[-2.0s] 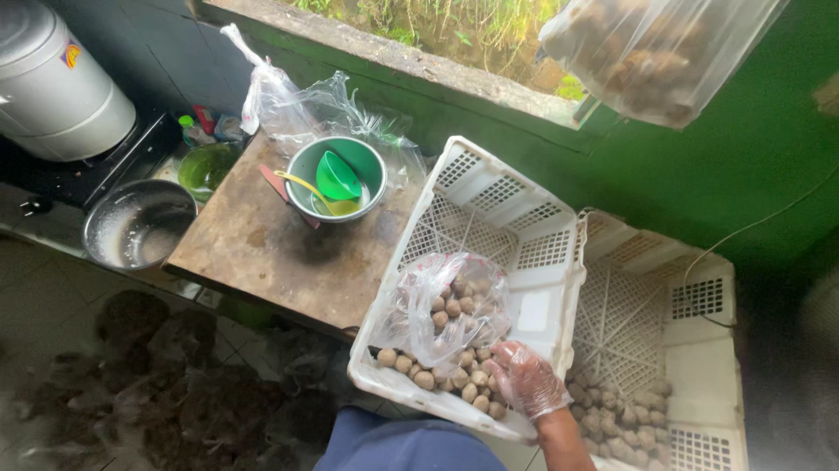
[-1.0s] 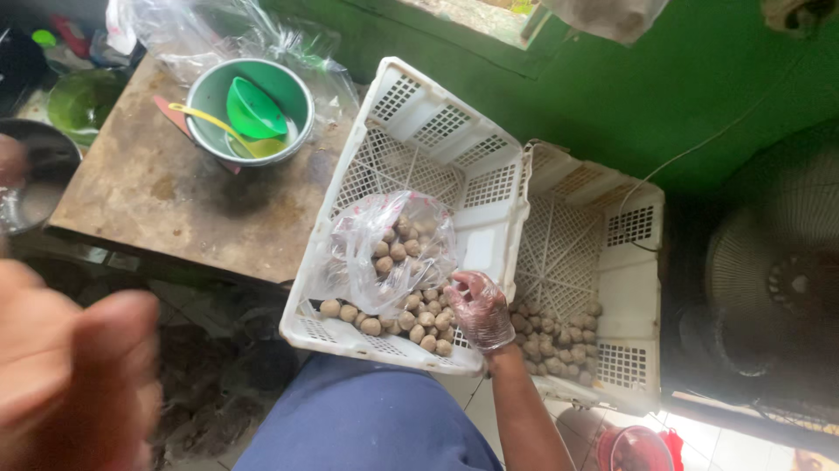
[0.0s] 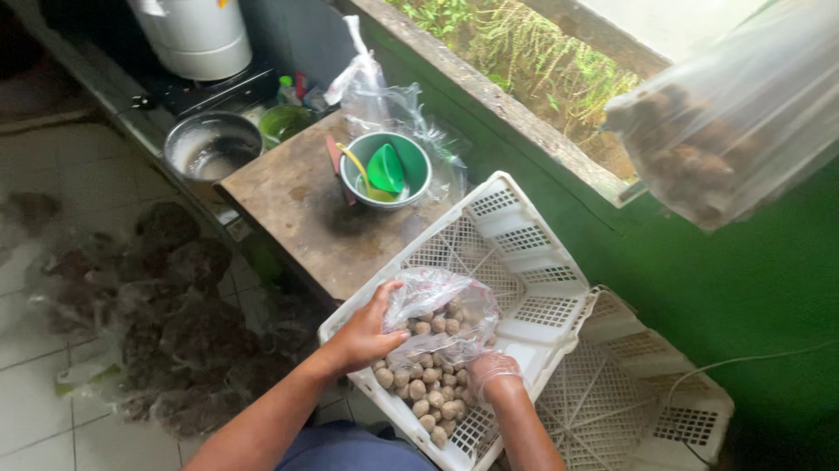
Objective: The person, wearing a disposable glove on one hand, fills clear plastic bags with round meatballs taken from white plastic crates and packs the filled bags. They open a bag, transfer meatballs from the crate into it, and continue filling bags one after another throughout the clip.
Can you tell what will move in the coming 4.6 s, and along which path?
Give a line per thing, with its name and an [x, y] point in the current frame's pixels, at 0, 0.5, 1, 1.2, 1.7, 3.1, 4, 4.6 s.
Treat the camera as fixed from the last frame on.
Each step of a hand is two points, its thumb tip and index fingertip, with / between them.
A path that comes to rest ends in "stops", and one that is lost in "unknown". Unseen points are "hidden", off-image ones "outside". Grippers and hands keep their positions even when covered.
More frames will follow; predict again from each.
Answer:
clear plastic bag of meatballs: [439, 314] [436, 329] [432, 332] [431, 331] [434, 334] [428, 325] [444, 318] [429, 312]
left hand: [400, 333]/[398, 284] [410, 330]/[413, 330] [399, 318]/[406, 317] [395, 318]/[409, 312] [399, 332]/[412, 321] [391, 319]/[405, 311] [409, 336]/[413, 304] [385, 307]/[404, 306]
right hand: [480, 383]/[480, 374] [469, 385]/[476, 370] [471, 392]/[475, 383] [461, 397]/[470, 382] [470, 401]/[477, 388] [474, 331]/[474, 314] [510, 290]/[498, 284] [472, 362]/[458, 337]

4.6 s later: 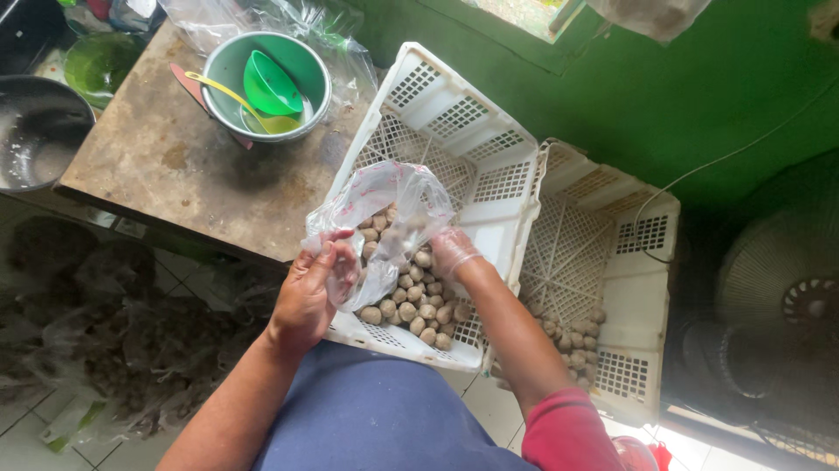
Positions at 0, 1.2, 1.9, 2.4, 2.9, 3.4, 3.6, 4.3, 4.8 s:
clear plastic bag of meatballs: [380, 229] [355, 233] [358, 233] [390, 235] [394, 239] [384, 232] [386, 237] stops
left hand: [331, 245]/[351, 235] [320, 248]/[343, 233] [318, 251]/[343, 229] [370, 267]/[369, 241] [363, 257]/[361, 240] [328, 233]/[332, 201] [359, 261]/[335, 209] [358, 270]/[348, 218] [359, 269]/[350, 220]
right hand: [439, 254]/[418, 236] [363, 285]/[354, 269] [357, 250]/[350, 229] [423, 252]/[435, 215] [426, 210]/[431, 184] [447, 180]/[436, 183] [461, 206]/[458, 201] [460, 256]/[469, 233] [447, 255]/[445, 264]

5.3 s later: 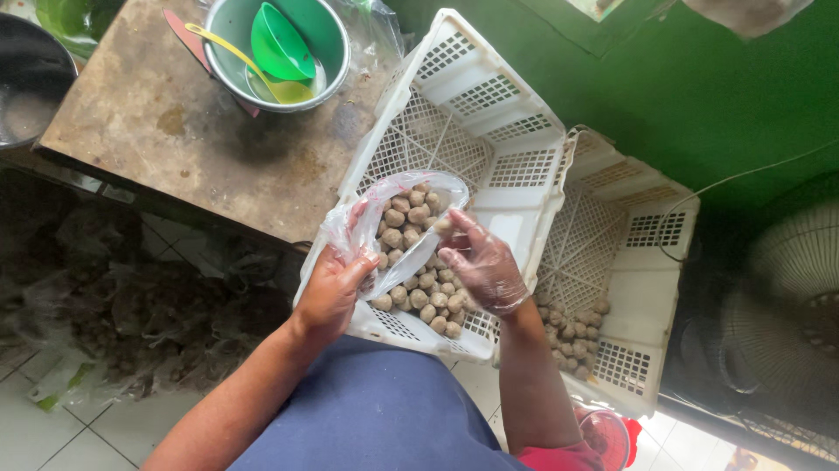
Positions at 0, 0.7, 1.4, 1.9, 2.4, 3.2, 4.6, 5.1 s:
right hand: [448, 248]/[455, 212] [466, 269]/[469, 256] [446, 242]/[438, 230] [466, 222]/[466, 205] [453, 272]/[453, 266] [451, 244]/[448, 236] [446, 236]/[438, 220] [454, 225]/[460, 196]

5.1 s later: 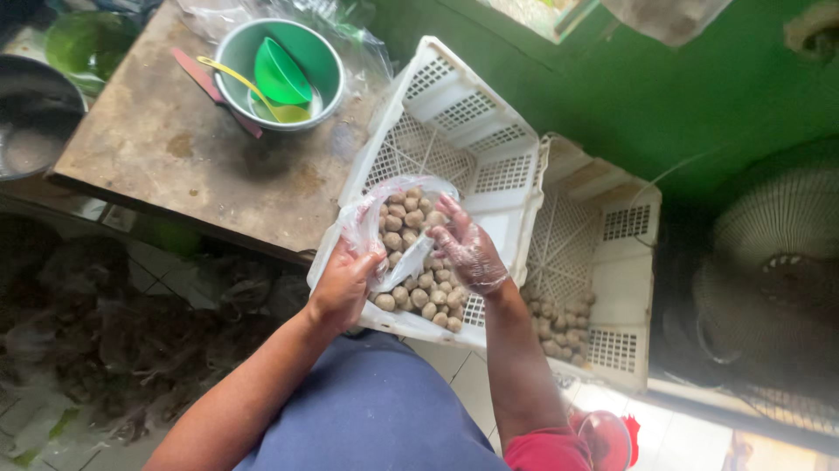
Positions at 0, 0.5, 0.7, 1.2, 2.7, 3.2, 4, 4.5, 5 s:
left hand: [383, 253]/[374, 208] [387, 265]/[385, 221] [386, 260]/[385, 219] [370, 250]/[362, 207] [371, 248]/[368, 206] [368, 251]/[367, 217] [365, 252]/[361, 209] [373, 258]/[368, 212] [385, 260]/[380, 218]
right hand: [445, 228]/[449, 202] [452, 311]/[450, 301] [453, 304]/[454, 292] [452, 239]/[450, 224] [475, 232]/[474, 207] [422, 294]/[414, 277] [437, 270]/[437, 255] [442, 276]/[441, 255] [415, 306]/[417, 288]

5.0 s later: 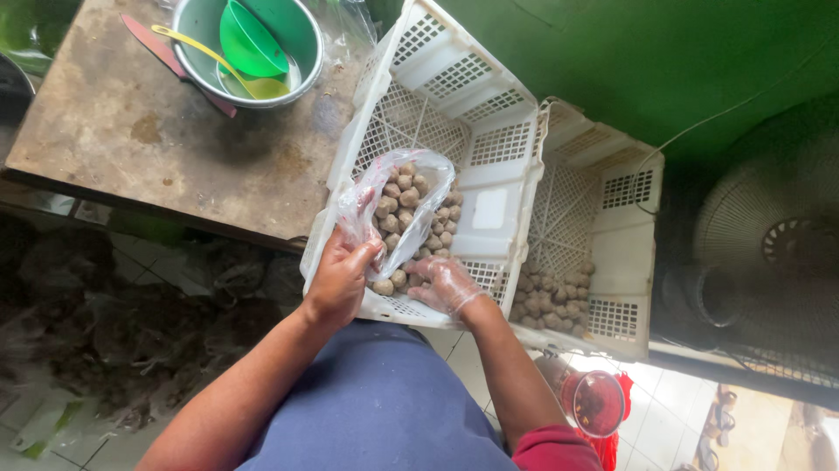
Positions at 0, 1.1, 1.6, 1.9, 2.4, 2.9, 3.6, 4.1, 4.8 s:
clear plastic bag of meatballs: [397, 207] [390, 210] [383, 208] [380, 209] [382, 207] stops
left hand: [379, 243]/[371, 198] [364, 241]/[349, 191] [354, 241]/[339, 189] [349, 241]/[334, 189] [348, 238]/[335, 189] [360, 230]/[348, 185] [360, 236]/[341, 185] [357, 238]/[339, 186] [361, 232]/[346, 186]
right hand: [413, 286]/[414, 267] [433, 267]/[439, 258] [434, 250]/[430, 223] [448, 175]/[443, 165] [424, 200]/[408, 178] [459, 156]/[456, 139] [440, 197]/[437, 189] [428, 171]/[425, 154] [443, 140]/[445, 131]

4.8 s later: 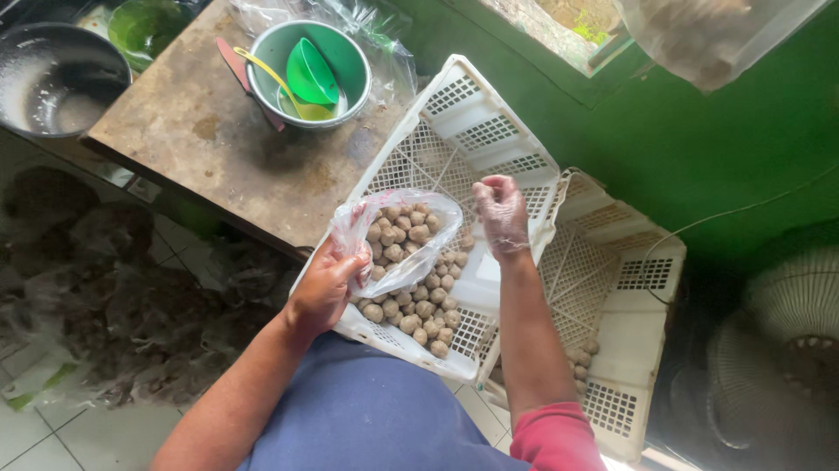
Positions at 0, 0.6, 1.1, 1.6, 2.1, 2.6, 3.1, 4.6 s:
left hand: [367, 257]/[365, 212] [369, 257]/[369, 213] [379, 258]/[380, 216] [387, 265]/[385, 223] [391, 267]/[395, 229] [367, 257]/[380, 230] [350, 244]/[361, 218] [371, 261]/[372, 216]
right hand: [466, 191]/[470, 184] [458, 249]/[456, 241] [489, 207]/[491, 195] [466, 258]/[466, 257] [497, 237]/[504, 234] [471, 232]/[476, 222] [449, 266]/[446, 263] [448, 284]/[446, 271]

